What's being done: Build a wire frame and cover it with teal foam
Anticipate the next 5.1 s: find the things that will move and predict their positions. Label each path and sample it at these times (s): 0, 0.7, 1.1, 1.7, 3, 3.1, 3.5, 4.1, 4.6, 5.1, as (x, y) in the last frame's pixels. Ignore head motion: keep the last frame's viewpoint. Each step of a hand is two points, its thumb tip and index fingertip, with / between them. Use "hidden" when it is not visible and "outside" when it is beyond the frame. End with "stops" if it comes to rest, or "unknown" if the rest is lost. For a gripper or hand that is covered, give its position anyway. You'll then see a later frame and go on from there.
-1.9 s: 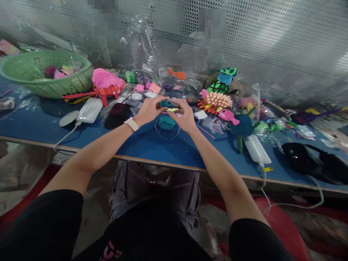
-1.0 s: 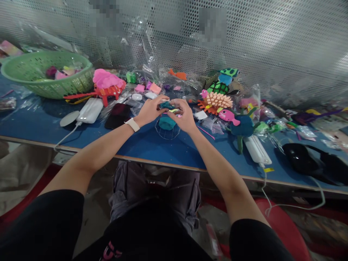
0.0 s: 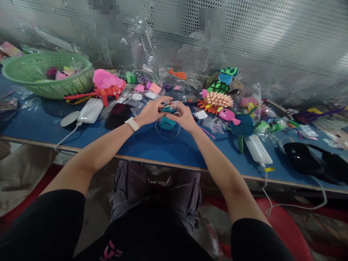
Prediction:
small clear plastic bag: (169, 107) (169, 105) (168, 106) (168, 106) (168, 105) (168, 105) (164, 103) (161, 102) stops
piece of teal foam clay: (168, 109) (167, 108) (166, 108) (166, 108) (168, 107) (169, 107) (178, 106) (185, 104) stops
left hand: (170, 114)/(173, 100) (165, 98)/(169, 99) (162, 98)/(168, 102) (165, 97)/(168, 105) (162, 93)/(167, 100) (163, 94)/(167, 101) (159, 93)/(163, 99) (156, 92)/(159, 100) stops
right hand: (165, 116)/(166, 110) (165, 116)/(161, 105) (163, 118)/(159, 106) (167, 109)/(160, 109) (175, 99)/(168, 107) (176, 99)/(170, 106) (187, 93)/(178, 103) (189, 93)/(186, 104) (177, 102)/(181, 96) (177, 101)/(182, 103)

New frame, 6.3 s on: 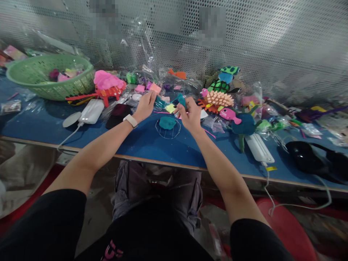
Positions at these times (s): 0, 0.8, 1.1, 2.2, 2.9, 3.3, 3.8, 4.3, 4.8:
piece of teal foam clay: (182, 101) (176, 107) (175, 107) (173, 109) (175, 108) (175, 105) (177, 106) (184, 106) (188, 107)
right hand: (176, 104)/(176, 108) (167, 110)/(175, 105) (168, 110)/(174, 103) (167, 105)/(167, 108) (172, 109)/(171, 102) (170, 105)/(175, 103) (171, 109)/(179, 105) (182, 107)/(190, 104) (187, 108)/(195, 104)

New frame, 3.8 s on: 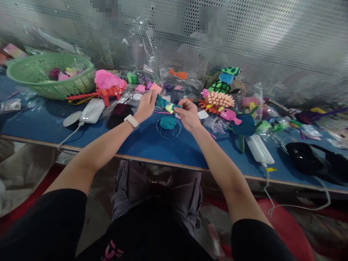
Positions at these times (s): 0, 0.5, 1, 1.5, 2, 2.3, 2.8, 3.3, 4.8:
piece of teal foam clay: (178, 107) (185, 107) (189, 108) (183, 109) (175, 104) (177, 106) (174, 108) (176, 113) (180, 109)
right hand: (172, 109)/(180, 105) (183, 107)/(190, 105) (188, 108)/(196, 104) (183, 109)/(196, 103) (172, 104)/(176, 102) (171, 106)/(174, 104) (169, 108)/(172, 105) (175, 112)/(177, 108) (172, 103)/(170, 103)

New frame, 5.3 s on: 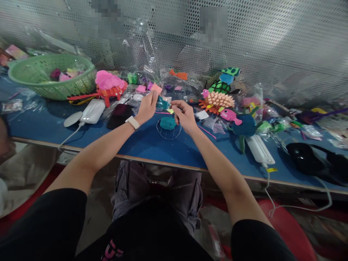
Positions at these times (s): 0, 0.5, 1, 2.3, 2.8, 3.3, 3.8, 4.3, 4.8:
piece of teal foam clay: (178, 111) (175, 110) (169, 108) (169, 108) (168, 109) (167, 108) (165, 109) (166, 109) (168, 107)
right hand: (171, 104)/(170, 104) (168, 108)/(164, 102) (162, 117)/(161, 101) (162, 117)/(161, 103) (162, 118)/(161, 102) (162, 119)/(161, 102) stops

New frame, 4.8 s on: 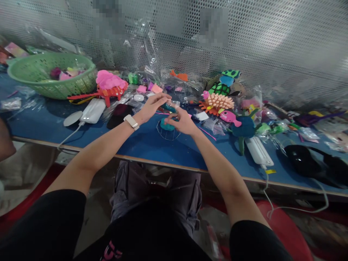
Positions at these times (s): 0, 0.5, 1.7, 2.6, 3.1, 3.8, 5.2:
piece of teal foam clay: (169, 108) (169, 111) (167, 112) (168, 111) (169, 111) (169, 114) (171, 121)
left hand: (168, 95)/(171, 99) (170, 102)/(168, 107) (171, 101)/(165, 108) (168, 103)/(167, 105) (168, 104)/(167, 106) (169, 104)/(167, 108) (167, 102)/(170, 101)
right hand: (162, 122)/(161, 105) (162, 123)/(160, 106) (164, 119)/(162, 114) (167, 115)/(172, 113) (168, 113)/(173, 110) (164, 120)/(164, 112) (159, 129)/(157, 116)

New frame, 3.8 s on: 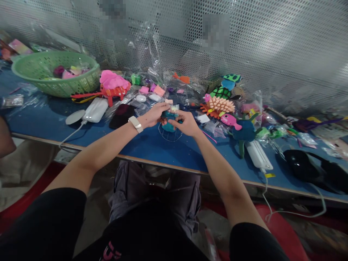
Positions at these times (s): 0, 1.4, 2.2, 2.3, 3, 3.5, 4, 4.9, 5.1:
small clear plastic bag: (172, 110) (170, 112) (168, 109) (167, 108) (160, 105) (161, 106) stops
piece of teal foam clay: (171, 115) (173, 123) (173, 125) (173, 124) (180, 112) (180, 110) (184, 111) (183, 113) (181, 114)
left hand: (172, 106)/(169, 109) (169, 103)/(173, 103) (167, 99)/(171, 100) (166, 96)/(170, 99) (155, 89)/(158, 89) (159, 92)/(160, 93) (158, 90)/(161, 92) (160, 89)/(164, 90) (161, 90)/(164, 91)
right hand: (166, 121)/(166, 113) (161, 130)/(159, 117) (159, 131)/(158, 117) (159, 130)/(157, 118) (180, 103)/(184, 113) (183, 104)/(179, 108) (177, 104)/(181, 110) (182, 102)/(176, 104) (176, 106)/(175, 115)

